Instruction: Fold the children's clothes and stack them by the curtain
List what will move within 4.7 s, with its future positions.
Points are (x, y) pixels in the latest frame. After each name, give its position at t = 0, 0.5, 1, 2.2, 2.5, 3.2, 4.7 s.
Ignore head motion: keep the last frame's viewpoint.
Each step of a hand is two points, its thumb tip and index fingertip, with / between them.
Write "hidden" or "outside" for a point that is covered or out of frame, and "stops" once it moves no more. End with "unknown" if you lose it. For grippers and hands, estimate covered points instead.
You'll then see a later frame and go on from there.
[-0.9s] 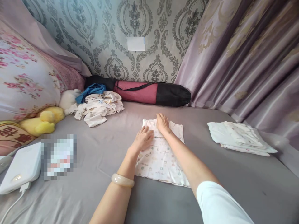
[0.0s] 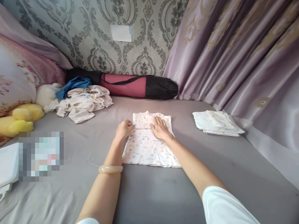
white patterned child's shirt: (151, 139) (151, 139) (151, 139) (155, 131) (154, 127) (153, 124) (154, 122)
left hand: (134, 126)/(131, 124) (134, 126)/(132, 125) (127, 151)/(124, 146) (134, 131)/(134, 131) (138, 121)/(135, 120) (135, 114)/(131, 113) (136, 129)/(133, 127)
right hand: (152, 123)/(155, 118) (164, 127)/(166, 121) (185, 153)/(179, 146) (182, 137)/(178, 138) (177, 127)/(176, 128) (173, 116)/(173, 115) (141, 133)/(140, 125)

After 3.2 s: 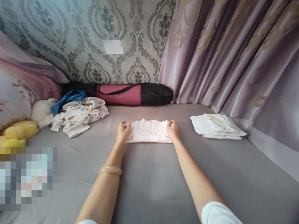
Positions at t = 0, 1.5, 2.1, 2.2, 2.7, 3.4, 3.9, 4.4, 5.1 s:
left hand: (130, 123)/(127, 122) (131, 139)/(128, 137) (134, 122)/(135, 119) (142, 125)/(141, 119) (140, 126)/(136, 120) (135, 125)/(135, 120) (135, 126)/(136, 121) (150, 128)/(147, 121) (141, 129)/(135, 124)
right hand: (169, 122)/(170, 121) (136, 143)/(136, 134) (149, 125)/(151, 115) (151, 126)/(153, 117) (157, 125)/(161, 118) (142, 133)/(143, 126) (152, 125)/(155, 117) (160, 124)/(164, 119) (157, 128)/(160, 122)

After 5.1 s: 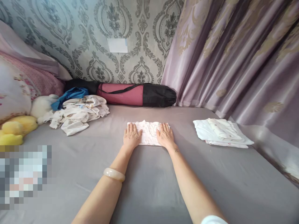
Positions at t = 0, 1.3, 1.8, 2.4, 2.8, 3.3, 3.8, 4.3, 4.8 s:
white patterned child's shirt: (149, 133) (150, 132) (162, 136) (151, 136) stops
left hand: (141, 131)/(135, 125) (137, 127)/(133, 129) (148, 134)/(143, 135) (141, 125)/(142, 129) (148, 134)/(142, 124) (144, 137)/(146, 130) (135, 129)/(135, 128) (135, 130)/(135, 128) (146, 132)/(150, 130)
right hand: (158, 130)/(161, 124) (167, 131)/(168, 131) (178, 129)/(179, 125) (147, 132)/(146, 126) (162, 125)/(159, 123) (151, 130)/(151, 122) (144, 131)/(147, 121) (144, 129)/(142, 125) (164, 127)/(163, 127)

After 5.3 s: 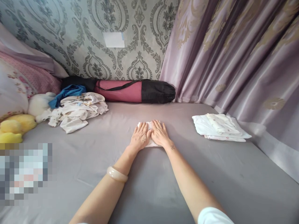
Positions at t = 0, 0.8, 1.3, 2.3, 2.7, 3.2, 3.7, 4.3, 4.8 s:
white patterned child's shirt: (150, 134) (150, 134) (151, 134) (149, 126) (151, 129) (150, 133) stops
left hand: (150, 131)/(149, 123) (144, 132)/(144, 125) (151, 129)/(152, 126) unknown
right hand: (152, 129)/(152, 122) (160, 127)/(162, 125) (155, 128)/(158, 132) (162, 115)/(152, 118) (156, 127)/(155, 124) (150, 130)/(147, 122) (150, 132)/(150, 123) (153, 127)/(156, 117) (150, 125)/(150, 119)

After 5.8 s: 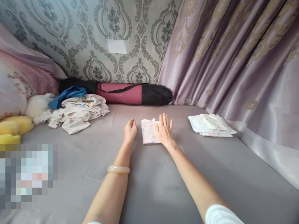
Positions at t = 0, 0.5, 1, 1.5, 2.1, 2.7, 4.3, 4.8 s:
white patterned child's shirt: (152, 131) (152, 131) (153, 132) (155, 131) (151, 126) (150, 124) hidden (217, 119)
left hand: (135, 121)/(135, 120) (139, 125)/(139, 123) (148, 127)/(144, 128) (154, 129)/(152, 127) (148, 124)/(148, 120) (147, 122)/(145, 117) (132, 124)/(138, 121) (133, 124)/(138, 122)
right hand: (156, 125)/(159, 117) (167, 123)/(164, 122) (159, 130)/(161, 134) (158, 131)/(159, 133) (166, 119)/(162, 123) (157, 124)/(154, 121) unknown

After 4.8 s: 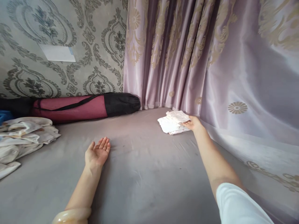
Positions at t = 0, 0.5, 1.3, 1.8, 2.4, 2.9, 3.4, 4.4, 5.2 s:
blue child's garment: (5, 116) (5, 116) (5, 116) (5, 116) (5, 116) (5, 116) (5, 116) outside (29, 147)
left hand: (95, 144)/(101, 139) (95, 144)/(101, 139) (96, 143)/(101, 140) (97, 143)/(102, 140) (121, 144)/(123, 143) (118, 147)/(120, 143) (34, 138)/(32, 136) outside (35, 100)/outside

